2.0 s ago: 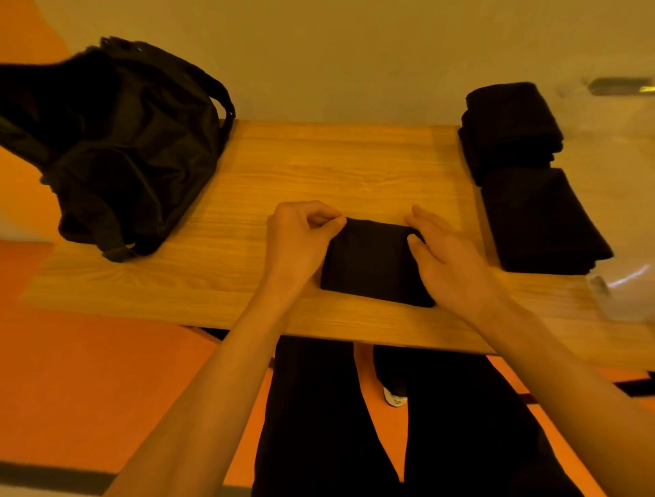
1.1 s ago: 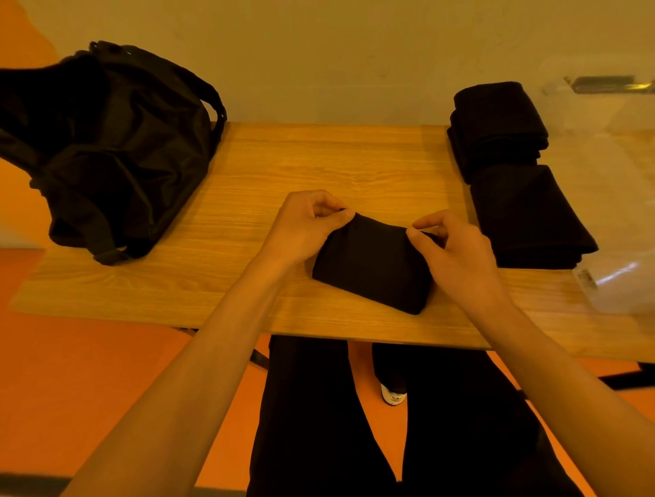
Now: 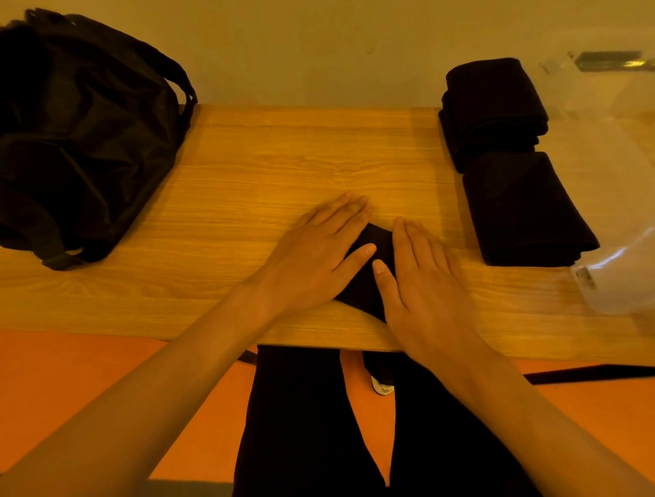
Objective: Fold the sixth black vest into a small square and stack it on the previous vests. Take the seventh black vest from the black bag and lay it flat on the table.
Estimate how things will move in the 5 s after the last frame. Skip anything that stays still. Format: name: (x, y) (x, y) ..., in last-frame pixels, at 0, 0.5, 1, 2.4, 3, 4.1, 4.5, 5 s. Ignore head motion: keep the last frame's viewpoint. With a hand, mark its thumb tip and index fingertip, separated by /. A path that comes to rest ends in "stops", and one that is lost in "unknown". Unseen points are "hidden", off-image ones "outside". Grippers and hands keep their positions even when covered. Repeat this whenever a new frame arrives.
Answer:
black vest: (368, 271) (371, 270) (363, 264) (411, 236) (556, 173) (539, 194) (531, 194) (531, 196)
left hand: (370, 246)/(369, 201) (370, 246)/(367, 200) (287, 224)/(268, 241) (386, 197)/(381, 192) (507, 139)/(488, 130) (499, 137)/(488, 143) (502, 141)/(478, 144) (528, 139)/(478, 145)
right hand: (377, 259)/(398, 222) (375, 258)/(398, 222) (389, 227)/(407, 198) (428, 207)/(422, 217) (574, 186)/(621, 147) (510, 147)/(519, 127) (506, 162)/(512, 136) (501, 163)/(505, 136)

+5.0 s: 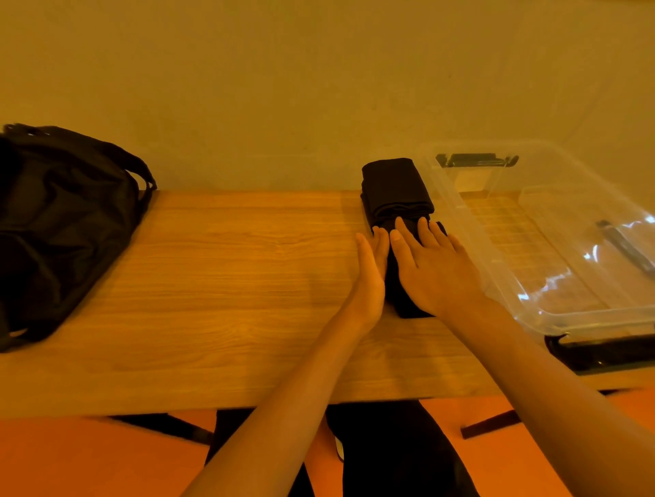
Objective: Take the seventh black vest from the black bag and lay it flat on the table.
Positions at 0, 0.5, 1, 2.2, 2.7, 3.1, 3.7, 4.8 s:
black vest: hidden hidden hidden hidden outside outside (121, 200) (204, 330)
left hand: (384, 229)/(382, 223) (306, 230)/(320, 225) (315, 222)/(328, 210) (18, 273)/outside (8, 273)/outside (7, 276)/outside (87, 231)/(78, 217) (169, 340)/(160, 347)
right hand: (395, 237)/(401, 215) (361, 192)/(377, 167) (359, 190)/(379, 170) (13, 218)/(24, 215) outside outside (205, 15)/(176, 21) (231, 321)/(255, 302)

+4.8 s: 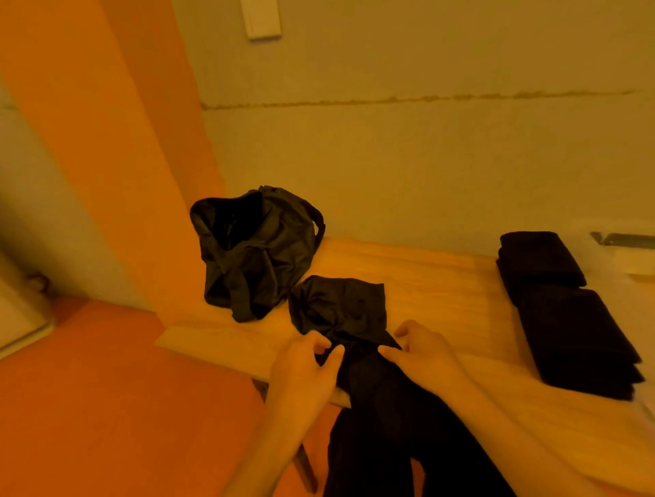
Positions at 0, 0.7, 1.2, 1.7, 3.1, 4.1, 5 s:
black vest: (358, 343) (362, 344) (373, 362) (379, 335) (407, 179) (379, 339) (397, 350)
left hand: (339, 342)/(329, 346) (302, 280)/(300, 278) (324, 276)/(319, 294) (273, 267)/(283, 262) (286, 188)/(286, 178) (376, 256)/(361, 244) (376, 264)/(355, 275)
right hand: (378, 343)/(395, 334) (393, 294)/(393, 299) (409, 289)/(431, 287) (473, 267)/(472, 243) (587, 62)/(575, 43) (427, 366)/(437, 364) (439, 269)/(440, 292)

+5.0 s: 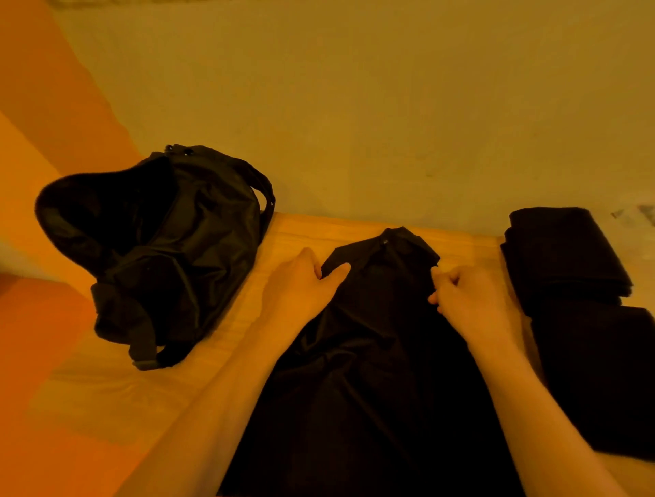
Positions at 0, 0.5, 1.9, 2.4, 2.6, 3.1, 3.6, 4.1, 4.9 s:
black vest: (374, 384) (376, 387) (554, 470) (461, 445) (521, 471) outside hidden hidden hidden
left hand: (344, 262)/(316, 276) (296, 235)/(292, 247) unknown
right hand: (429, 266)/(431, 298) (462, 244)/(457, 264) unknown

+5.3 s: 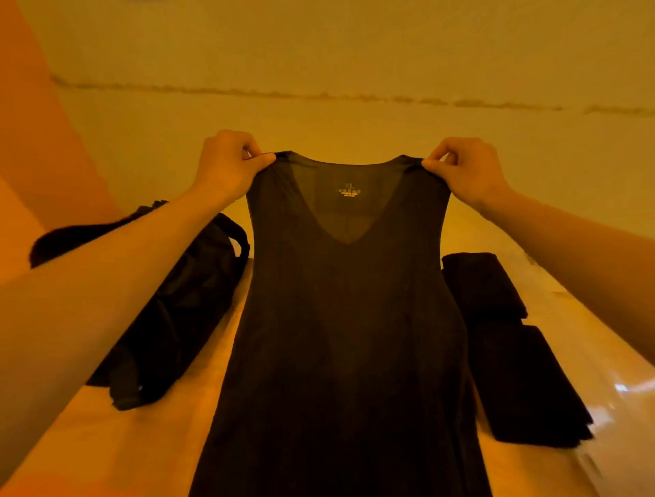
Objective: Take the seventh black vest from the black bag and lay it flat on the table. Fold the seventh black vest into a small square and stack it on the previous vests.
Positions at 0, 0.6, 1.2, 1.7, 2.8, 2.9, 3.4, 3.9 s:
black vest: (346, 359) (342, 374) (337, 378) (348, 425) outside outside (347, 477) (349, 469)
left hand: (272, 149)/(261, 159) (300, 201)/(288, 195) (326, 386)/(300, 340) outside/(238, 477) outside outside outside outside
right hand: (424, 160)/(429, 164) (383, 200)/(395, 189) (349, 369)/(366, 331) outside/(426, 473) outside outside outside outside

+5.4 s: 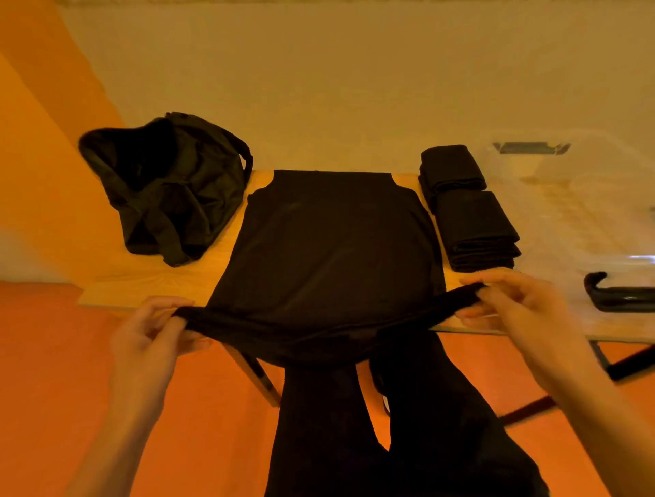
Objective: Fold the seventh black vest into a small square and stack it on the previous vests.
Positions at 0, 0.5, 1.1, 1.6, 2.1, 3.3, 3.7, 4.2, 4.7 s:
black vest: (334, 261) (333, 189) (332, 92) (335, 260) (331, 291) (322, 257) (326, 250) (329, 245) (329, 251)

